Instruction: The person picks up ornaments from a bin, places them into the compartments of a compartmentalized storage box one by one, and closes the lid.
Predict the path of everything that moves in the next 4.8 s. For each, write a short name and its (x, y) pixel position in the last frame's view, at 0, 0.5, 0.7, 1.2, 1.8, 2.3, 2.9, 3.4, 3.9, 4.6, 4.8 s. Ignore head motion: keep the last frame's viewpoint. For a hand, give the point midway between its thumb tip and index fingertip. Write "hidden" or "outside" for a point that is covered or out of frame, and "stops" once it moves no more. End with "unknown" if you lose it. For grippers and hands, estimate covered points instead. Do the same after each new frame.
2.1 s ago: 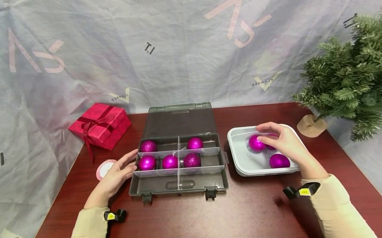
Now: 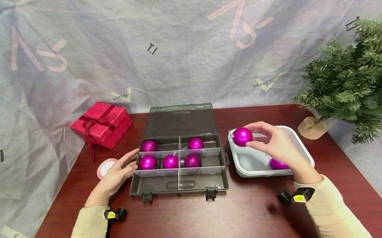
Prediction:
magenta ball ornament: (242, 137) (221, 144) (215, 147) (211, 156) (212, 160) stops
magenta ball ornament: (273, 145) (273, 145) (273, 145) (273, 145) (273, 145) (273, 145) (273, 145) (273, 145) (272, 146) (268, 139) (265, 136)
right hand: (248, 137) (226, 143) (219, 147) (215, 156) (215, 157) (237, 137) (274, 130) (273, 134) (271, 143) (271, 136) (270, 133)

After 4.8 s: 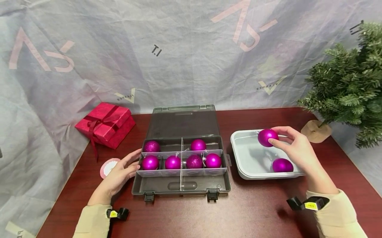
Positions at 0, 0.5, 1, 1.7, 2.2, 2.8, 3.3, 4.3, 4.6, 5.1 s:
magenta ball ornament: (268, 138) (254, 137) (227, 146) (186, 162) (171, 170) (168, 178) (166, 181) (163, 183) stops
right hand: (273, 135) (259, 135) (232, 144) (189, 161) (173, 170) (170, 178) (170, 182) (240, 146) (259, 143) (273, 150)

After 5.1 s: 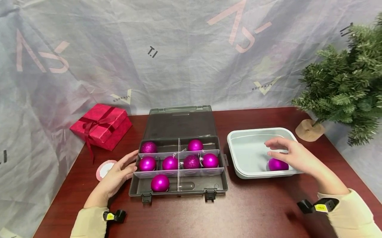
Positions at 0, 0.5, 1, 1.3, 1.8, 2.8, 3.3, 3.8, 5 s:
magenta ball ornament: (278, 165) (274, 165) (269, 164) (265, 157) (249, 147) (198, 178) (197, 180) stops
right hand: (268, 149) (268, 159) (267, 161) (265, 153) (253, 143) (200, 176) (200, 179) (210, 159) (221, 114)

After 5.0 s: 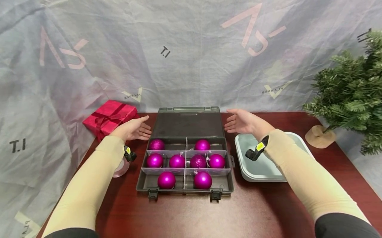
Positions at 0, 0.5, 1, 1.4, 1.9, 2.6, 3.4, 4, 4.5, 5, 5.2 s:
translucent gray storage box lid: (189, 123) (189, 123) (188, 119) (188, 112) (187, 110) (185, 119) (187, 147) (187, 160) stops
left hand: (151, 123) (153, 122) (154, 120) (153, 115) (148, 108) (138, 115) (137, 151) (140, 174) (143, 179) stops
right hand: (229, 116) (227, 119) (227, 117) (225, 111) (230, 105) (235, 114) (238, 155) (236, 175) (235, 179) stops

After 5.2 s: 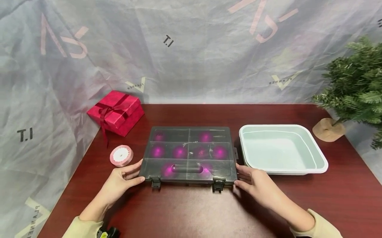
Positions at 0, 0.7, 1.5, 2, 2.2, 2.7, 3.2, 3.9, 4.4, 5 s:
left hand: (147, 169) (147, 169) (148, 168) (175, 176) (200, 186) (209, 191) (209, 192) (209, 192) (209, 191) (207, 188)
right hand: (236, 173) (237, 173) (238, 173) (237, 173) (237, 173) (237, 173) (228, 195) (223, 191) (220, 180) (223, 180)

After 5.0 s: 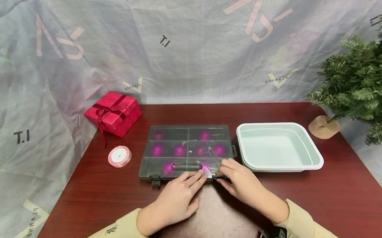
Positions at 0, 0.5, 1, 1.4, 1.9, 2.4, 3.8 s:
left hand: (205, 187) (170, 177) (148, 179) (147, 179) (147, 178) (147, 180) (146, 182)
right hand: (221, 178) (220, 179) (220, 179) (208, 182) (165, 196) (162, 191) (157, 177)

